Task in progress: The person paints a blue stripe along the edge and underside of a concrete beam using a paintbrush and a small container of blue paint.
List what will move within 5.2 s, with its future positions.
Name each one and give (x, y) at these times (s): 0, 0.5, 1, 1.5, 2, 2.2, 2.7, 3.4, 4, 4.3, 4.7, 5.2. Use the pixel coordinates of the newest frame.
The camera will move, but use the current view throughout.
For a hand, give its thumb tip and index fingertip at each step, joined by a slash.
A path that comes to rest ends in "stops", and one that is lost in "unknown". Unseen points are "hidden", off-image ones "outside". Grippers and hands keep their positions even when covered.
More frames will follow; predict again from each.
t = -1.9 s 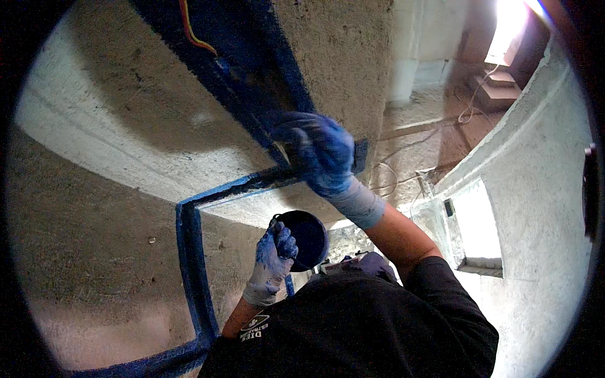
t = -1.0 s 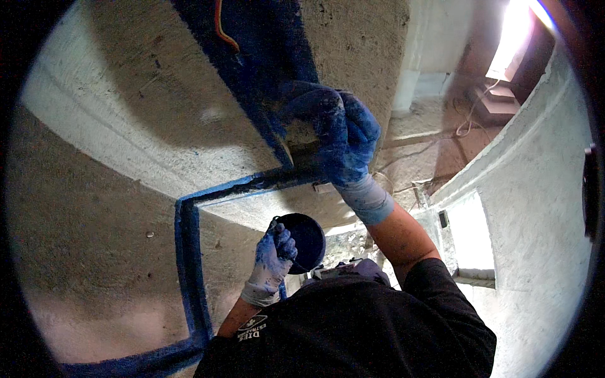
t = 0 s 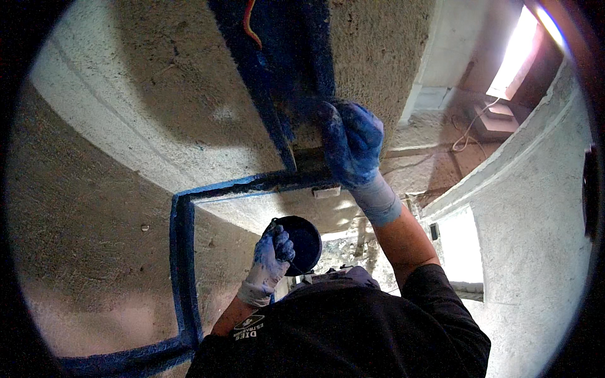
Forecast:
small dark paint bucket: (294, 246) (295, 246) (297, 246) (297, 245) (297, 249) (296, 248) (298, 247) (295, 248) (290, 246) (287, 245) (287, 244) (280, 246)
blue-stained paintbrush: (304, 110) (311, 132) (316, 147) (318, 154) (326, 169) (317, 174) (327, 170) (316, 181) (315, 179) (311, 180) (303, 174) (302, 189)
right hand: (319, 116)/(316, 109) (324, 137)/(324, 130) (324, 148)/(321, 143) (326, 161)/(323, 155) (328, 169)/(326, 167) (322, 175)/(321, 175) (337, 171)/(329, 169) (320, 185)/(316, 184) (320, 186)/(320, 182) (317, 188)/(312, 188) (312, 184)/(310, 180) (303, 196)/(303, 195)

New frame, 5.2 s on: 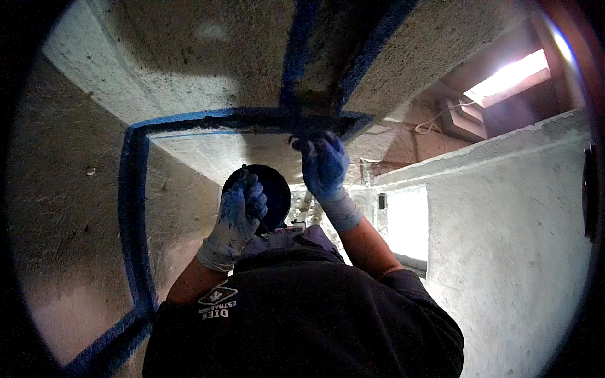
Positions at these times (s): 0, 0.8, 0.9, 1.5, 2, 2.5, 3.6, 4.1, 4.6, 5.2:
small dark paint bucket: (258, 198) (253, 193) (254, 194) (256, 193) (270, 191) (275, 192) (279, 189) (294, 194) (295, 182) (286, 186)
blue-stained paintbrush: (302, 134) (297, 139) (301, 134) (301, 134) (312, 134) (318, 129) (311, 135) (285, 157) (318, 161) (325, 125)
left hand: (245, 176)/(251, 183) (246, 167)/(242, 183) (247, 166)/(242, 183) (247, 168)/(247, 180) (257, 181)/(256, 167) (246, 181)/(260, 168) (249, 170)/(262, 168) (269, 158)/(276, 162) (277, 153)/(281, 158) (261, 173)/(270, 162)
right hand: (302, 143)/(301, 142) (296, 150)/(294, 149) (300, 143)/(299, 142) (301, 153)/(300, 151) (308, 144)/(307, 141) (322, 129)/(314, 131) (322, 136)/(311, 135) (285, 168)/(283, 161) (318, 157)/(317, 160) (332, 135)/(328, 129)

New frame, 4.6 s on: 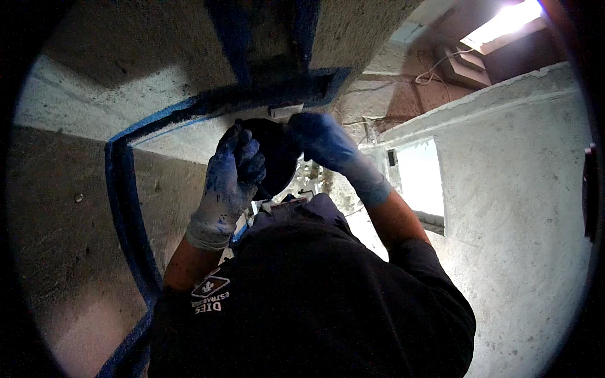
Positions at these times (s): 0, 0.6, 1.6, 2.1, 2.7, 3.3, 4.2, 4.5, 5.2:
small dark paint bucket: (265, 159) (262, 163) (253, 170) (250, 171) (252, 172) (258, 162) (258, 142) (257, 153) (253, 160)
blue-stained paintbrush: (289, 130) (290, 89) (283, 90) (271, 97) (291, 56) (292, 126) (307, 21) (275, 20) outside
left hand: (239, 133)/(245, 137) (231, 156)/(241, 142) (213, 153)/(221, 168) (215, 151)/(223, 164) (227, 145)/(229, 160) (229, 124)/(242, 134) (228, 91)/(238, 104) (227, 109)/(236, 119) (224, 123)/(226, 135)
right hand: (287, 126)/(290, 129) (301, 98)/(295, 93) (287, 90)/(283, 97) (289, 103)/(278, 100) (307, 47)/(301, 50) (290, 112)/(282, 109) (350, 37)/(339, 28) (285, 24)/(284, 16) (298, 7)/outside

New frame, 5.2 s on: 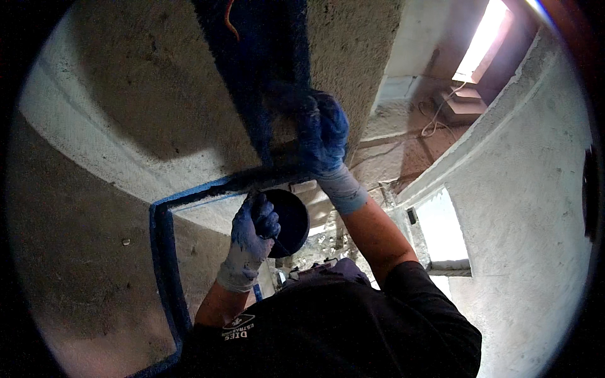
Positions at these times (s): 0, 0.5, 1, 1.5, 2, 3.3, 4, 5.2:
small dark paint bucket: (278, 223) (279, 226) (272, 231) (263, 228) (269, 237) (257, 230) (254, 230) (266, 218)
blue-stained paintbrush: (287, 98) (292, 127) (289, 134) (300, 173) (291, 206) (293, 137) (288, 119) (298, 210)
left hand: (255, 195)/(257, 204) (256, 198)/(261, 209) (255, 200)/(256, 214) (262, 199)/(263, 208) (269, 192)/(272, 202) (247, 218)/(255, 204) (249, 211)/(250, 211) (258, 188)/(261, 197)
right hand: (296, 111)/(295, 97) (292, 138)/(290, 128) (294, 137)/(293, 128) (325, 175)/(315, 172) (285, 213)/(285, 213) (297, 140)/(299, 131) (289, 132)/(291, 115) (298, 209)/(297, 210)

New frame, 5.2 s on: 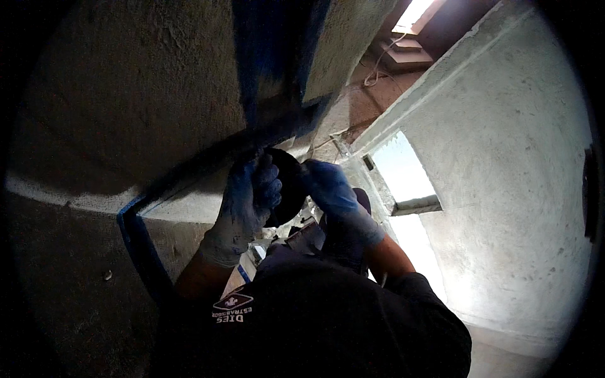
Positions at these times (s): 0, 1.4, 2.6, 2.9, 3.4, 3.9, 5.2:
small dark paint bucket: (274, 187) (253, 201) (251, 200) (253, 199) (257, 201) (257, 204) (267, 198)
blue-stained paintbrush: (301, 170) (292, 124) (289, 130) (281, 135) (286, 119) (287, 113) (290, 167)
left hand: (256, 153)/(263, 163) (226, 182)/(238, 179) (234, 185)/(232, 180) (223, 178)/(232, 184) (235, 178)/(243, 186) (239, 184)/(247, 180) (254, 170)/(266, 173)
right hand: (303, 169)/(298, 171) (292, 141)/(290, 136) (286, 149)/(286, 143) (277, 154)/(276, 148) (276, 140)/(275, 125) (283, 127)/(284, 112) (291, 167)/(295, 171)

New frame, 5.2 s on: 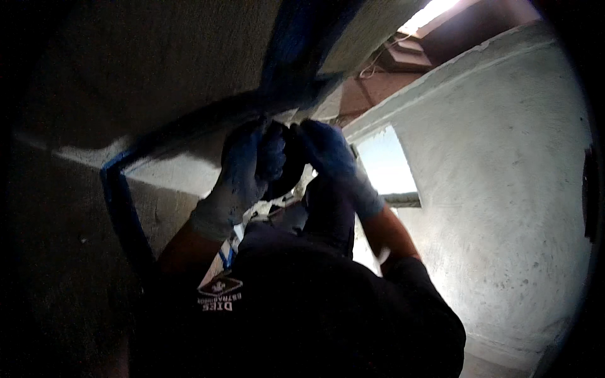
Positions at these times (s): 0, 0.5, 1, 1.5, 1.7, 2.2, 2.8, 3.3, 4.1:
small dark paint bucket: (272, 161) (261, 165) (250, 174) (246, 172) (250, 173) (250, 176) (248, 175) (249, 173) (262, 170)
blue-stained paintbrush: (296, 134) (354, 26) (324, 68) (318, 75) (322, 54) (326, 35) (305, 87) (302, 91) hidden
left hand: (263, 130)/(274, 134) (258, 141)/(266, 145) (264, 172)/(255, 146) (260, 172)/(252, 144) (255, 161)/(252, 143) (239, 156)/(247, 146) (233, 150)/(243, 146) (240, 154)/(241, 152) (244, 137)/(257, 142)
right hand: (298, 134)/(300, 140) (356, 64)/(356, 52) (327, 87)/(327, 77) (312, 100)/(314, 90) (317, 74)/(321, 62) (317, 51)/(327, 33) (288, 108)/(289, 94) (287, 114)/(288, 100) (267, 147)/(267, 148)

